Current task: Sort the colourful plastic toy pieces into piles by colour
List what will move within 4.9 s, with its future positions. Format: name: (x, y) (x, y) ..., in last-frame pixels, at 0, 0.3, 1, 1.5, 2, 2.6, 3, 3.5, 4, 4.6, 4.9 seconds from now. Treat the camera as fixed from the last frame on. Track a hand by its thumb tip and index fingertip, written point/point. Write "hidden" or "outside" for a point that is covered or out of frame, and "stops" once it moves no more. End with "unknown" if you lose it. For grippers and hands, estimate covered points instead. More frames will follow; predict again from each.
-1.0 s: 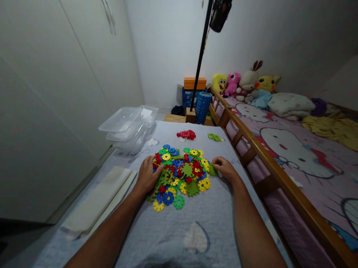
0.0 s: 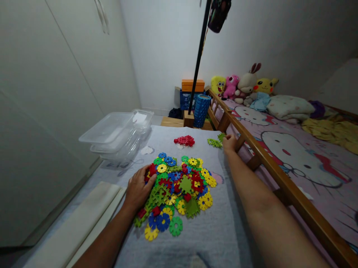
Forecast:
olive green toothed ring: hidden hidden hidden hidden hidden hidden (197, 167) (197, 169) (213, 164) (213, 161) (214, 144)
right hand: (224, 138)/(225, 136) (219, 141)/(218, 140) (218, 157)/(218, 156) (204, 171)/(203, 168) (192, 165)/(191, 161) (203, 166)/(202, 166) (204, 170)/(200, 166) (202, 172)/(199, 169) (219, 163)/(217, 163) (215, 164)/(215, 159) (213, 148)/(214, 146)

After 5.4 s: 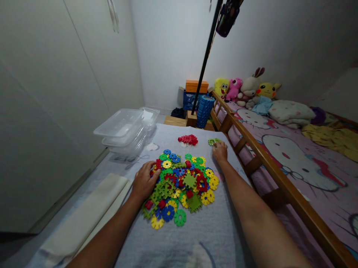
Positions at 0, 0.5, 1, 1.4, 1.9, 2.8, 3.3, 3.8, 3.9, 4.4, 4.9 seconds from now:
olive green solid gear piece: (190, 180) (190, 180) (189, 181) (207, 158) (219, 144) (221, 147) stops
yellow flower disc: hidden hidden hidden hidden hidden hidden (213, 170) (226, 163) stops
right hand: (215, 148)/(213, 146) (202, 171)/(202, 167) (190, 189)/(189, 178) (207, 162)/(210, 160) (219, 147)/(222, 147) (209, 173)/(208, 168) (211, 171)/(210, 169) (227, 162)/(227, 163) (226, 163)/(225, 162) (225, 168)/(221, 165) (210, 175)/(209, 169)

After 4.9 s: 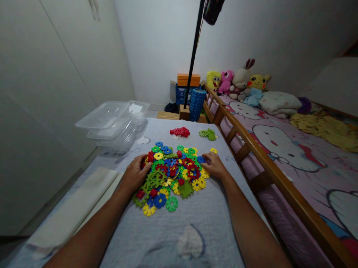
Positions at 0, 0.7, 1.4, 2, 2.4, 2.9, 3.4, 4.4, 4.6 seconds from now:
yellow flower disc: hidden hidden (206, 169) (208, 168) (216, 155) (218, 151) (218, 151) (218, 151) hidden
yellow flower disc: hidden hidden hidden (207, 170) (207, 170) (207, 170) (206, 169) (210, 156) (216, 153)
right hand: (202, 163)/(200, 158) (201, 162)/(200, 158) (207, 170)/(206, 167) (210, 168)/(212, 165) (217, 154)/(220, 155) (223, 152)/(224, 152) (207, 172)/(207, 167) (208, 155)/(208, 155) (215, 154)/(214, 151)

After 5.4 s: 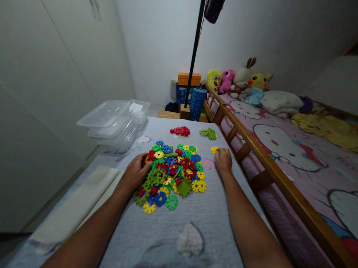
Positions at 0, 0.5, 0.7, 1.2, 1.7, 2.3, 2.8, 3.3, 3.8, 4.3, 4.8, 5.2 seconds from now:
green flower disc: hidden hidden hidden (194, 152) (195, 154) (223, 170) (221, 173) (221, 173) (221, 173) (221, 173) hidden hidden
right hand: (217, 153)/(214, 150) (195, 157)/(192, 150) (197, 157)/(193, 151) (196, 156)/(191, 152) (191, 156)/(192, 154) (223, 166)/(224, 167) (219, 162)/(219, 162) (186, 156)/(189, 150) (184, 151)/(180, 152) (172, 147)/(172, 148) (216, 172)/(214, 164) (213, 168)/(211, 163)

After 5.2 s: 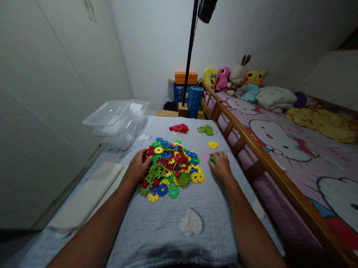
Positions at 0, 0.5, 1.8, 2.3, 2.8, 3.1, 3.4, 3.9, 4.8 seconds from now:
green flower disc: (195, 161) (195, 161) (214, 159) (217, 160) stops
blue flower disc: (194, 156) (194, 156) (194, 156) (194, 156) (195, 158) (214, 161) (223, 180) (223, 184) (226, 184)
right hand: (210, 161)/(208, 157) (199, 162)/(196, 161) (210, 159)/(210, 154) (198, 162)/(193, 155) (199, 160)/(196, 158) (217, 158)/(212, 160) (225, 175)/(222, 177) (224, 181)/(221, 179) (198, 162)/(195, 161)

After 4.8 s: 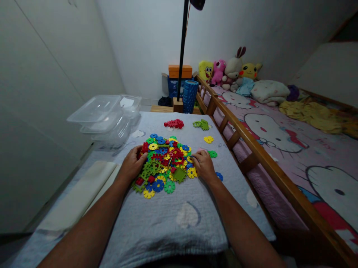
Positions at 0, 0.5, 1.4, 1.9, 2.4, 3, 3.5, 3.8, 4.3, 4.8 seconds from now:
blue flower disc: (190, 159) (219, 176) (218, 177) (218, 177) (218, 177) (218, 177) (218, 177) (218, 177) hidden hidden
yellow flower disc: (194, 172) (194, 172) (197, 171) (210, 146) (206, 137) (210, 140) stops
blue flower disc: (186, 148) (186, 148) (186, 148) (186, 148) (186, 148) (186, 148) (188, 145) (209, 150) (220, 173) hidden
right hand: (193, 157)/(190, 156) (223, 173)/(223, 173) (199, 175)/(199, 171) (212, 145)/(213, 144) (209, 137)/(208, 137) (189, 149)/(187, 145) (191, 144)/(188, 145) (211, 147)/(209, 146) (221, 170)/(220, 170) (205, 163)/(202, 162)

